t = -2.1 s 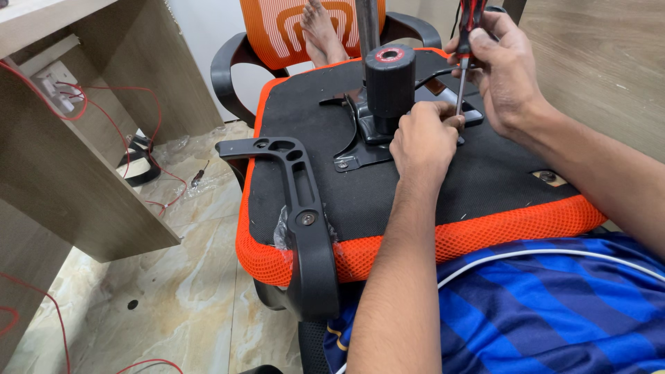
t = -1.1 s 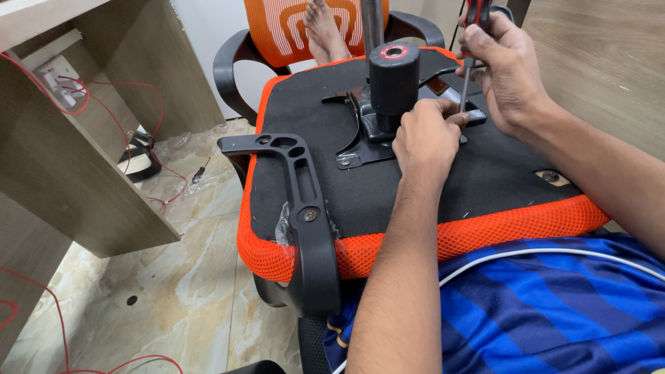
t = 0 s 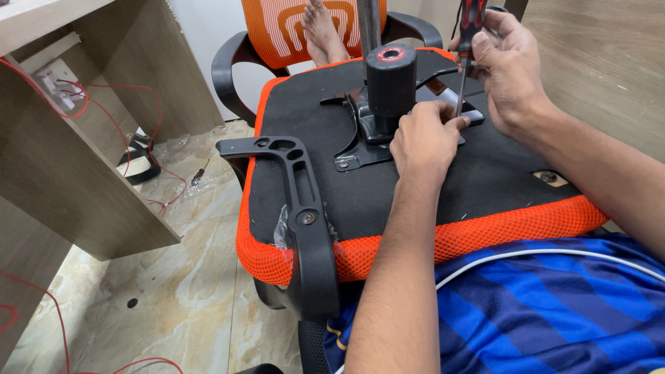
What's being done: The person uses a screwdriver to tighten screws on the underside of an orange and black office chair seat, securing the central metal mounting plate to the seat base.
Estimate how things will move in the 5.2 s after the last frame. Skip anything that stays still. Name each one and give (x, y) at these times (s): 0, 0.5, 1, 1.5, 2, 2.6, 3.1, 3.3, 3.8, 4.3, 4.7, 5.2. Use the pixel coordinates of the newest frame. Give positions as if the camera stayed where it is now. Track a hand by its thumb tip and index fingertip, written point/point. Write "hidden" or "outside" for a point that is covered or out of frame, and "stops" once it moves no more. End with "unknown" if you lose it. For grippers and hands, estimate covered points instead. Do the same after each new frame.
right hand: (474, 35)/(468, 18) (473, 36)/(469, 17) (479, 38)/(476, 16) (475, 34)/(471, 17) (471, 33)/(469, 19) (468, 32)/(471, 20) (470, 35)/(473, 16) (479, 27)/(476, 11) (482, 24)/(472, 11) (476, 29)/(473, 12) (479, 32)/(473, 12) (481, 24)/(466, 17)

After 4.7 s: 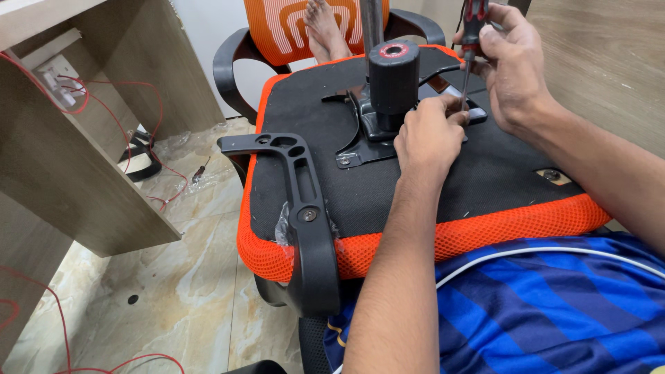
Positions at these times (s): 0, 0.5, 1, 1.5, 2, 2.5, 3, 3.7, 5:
red and black screwdriver: (470, 46) (470, 46) (475, 46) (475, 46) (473, 40) (472, 40) (469, 43) (476, 41) (483, 39)
right hand: (482, 31)/(476, 10) (484, 22)/(470, 15) (477, 26)/(473, 19) (469, 25)/(470, 13) (474, 30)/(476, 14) (482, 31)/(488, 5) (478, 31)/(478, 10) (469, 33)/(475, 16) (474, 27)/(482, 7)

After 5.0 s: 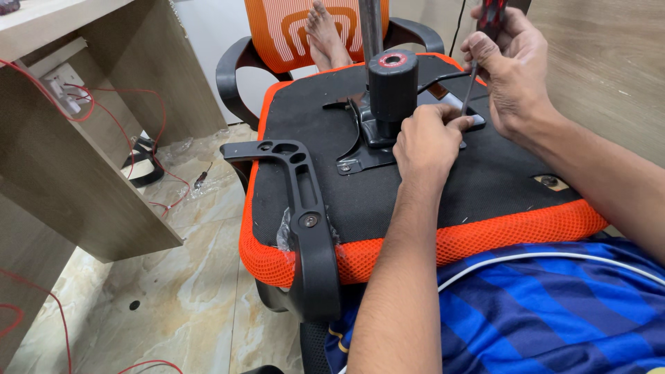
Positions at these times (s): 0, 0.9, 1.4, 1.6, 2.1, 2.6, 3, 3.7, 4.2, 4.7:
red and black screwdriver: (481, 46) (471, 47) stops
right hand: (473, 34)/(481, 14) (461, 41)/(474, 17) (458, 43)/(466, 22) (470, 38)/(469, 14) (470, 35)/(472, 12) (466, 39)/(471, 17) (467, 38)/(468, 20) (471, 37)/(474, 14) (475, 36)/(473, 17) (473, 35)/(473, 21)

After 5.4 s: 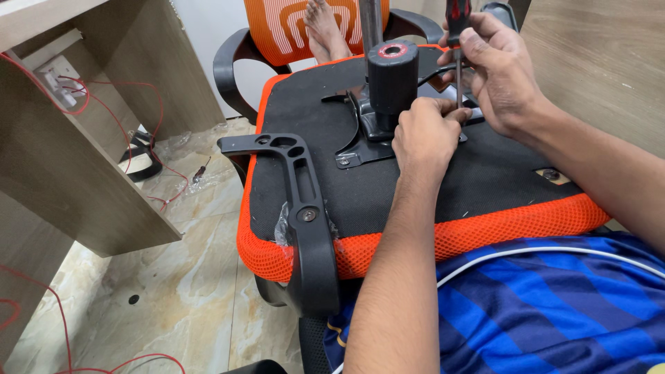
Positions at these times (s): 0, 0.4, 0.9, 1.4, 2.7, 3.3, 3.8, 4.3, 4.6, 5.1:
red and black screwdriver: (457, 44) (464, 44) (466, 44) (466, 45) (468, 42) (469, 43) (470, 43) (468, 43) (467, 45) (477, 41)
left hand: (469, 112)/(462, 112) (473, 120)/(465, 103) (479, 122)/(460, 116) (472, 113)/(463, 111) (468, 112)/(461, 103) (468, 108)/(459, 102) (469, 111)/(460, 107) (469, 112)/(460, 112) (470, 111)/(461, 108) (474, 126)/(475, 114)
right hand: (466, 32)/(453, 24) (475, 29)/(467, 18) (471, 22)/(459, 23) (473, 21)/(465, 18) (479, 25)/(470, 15) (467, 25)/(463, 15) (468, 31)/(468, 16) (474, 25)/(471, 11) (469, 28)/(474, 16) (493, 12)/(471, 17)

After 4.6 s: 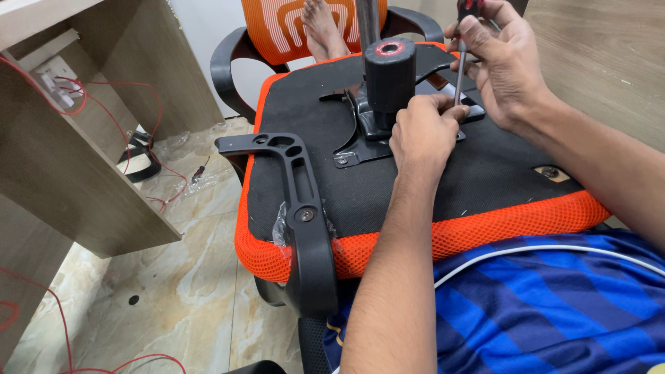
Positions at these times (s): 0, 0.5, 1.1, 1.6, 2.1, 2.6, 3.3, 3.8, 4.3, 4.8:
red and black screwdriver: (463, 42) (474, 37) (493, 35) (439, 70) (432, 81) (434, 82) (456, 84) (432, 76) (430, 71) (421, 67)
left hand: (468, 108)/(458, 106) (471, 123)/(472, 111) (448, 91)/(453, 89) (477, 97)/(459, 79) (453, 67)/(447, 76) (456, 72)/(448, 83) (480, 68)/(442, 51) (450, 51)/(438, 50) (452, 58)/(423, 77) (425, 80)/(410, 101)
right hand: (466, 24)/(471, 11) (490, 8)/(468, 13) (495, 10)/(489, 16) (457, 92)/(439, 67) (452, 95)/(457, 77) (452, 110)/(446, 106) (457, 104)/(441, 100) (443, 71)/(436, 65) (435, 96)/(429, 92) (437, 73)/(418, 87)

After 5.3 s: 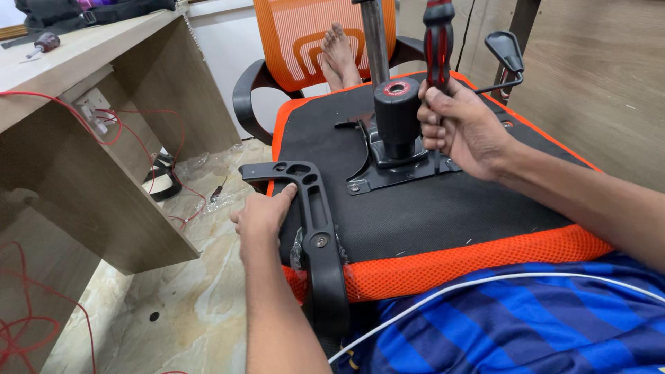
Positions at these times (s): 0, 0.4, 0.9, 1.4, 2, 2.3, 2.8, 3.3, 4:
red and black screwdriver: (437, 75) (447, 95) (450, 96) (386, 94) (373, 97) (372, 99) (371, 101) (369, 101) (362, 98)
left hand: (293, 191)/(267, 209) (295, 192)/(303, 208) (297, 196)/(306, 210) (281, 191)/(262, 203) (348, 168)/(349, 165) (351, 170)/(354, 165) (349, 170)/(354, 164) (352, 170)/(354, 163) (371, 170)/(365, 169)
right hand: (426, 90)/(425, 97) (413, 117)/(420, 93) (416, 117)/(420, 90) (383, 107)/(370, 104) (372, 106)/(358, 95) (370, 109)/(357, 99) (368, 111)/(355, 98) (367, 110)/(354, 98) (365, 87)/(351, 109)

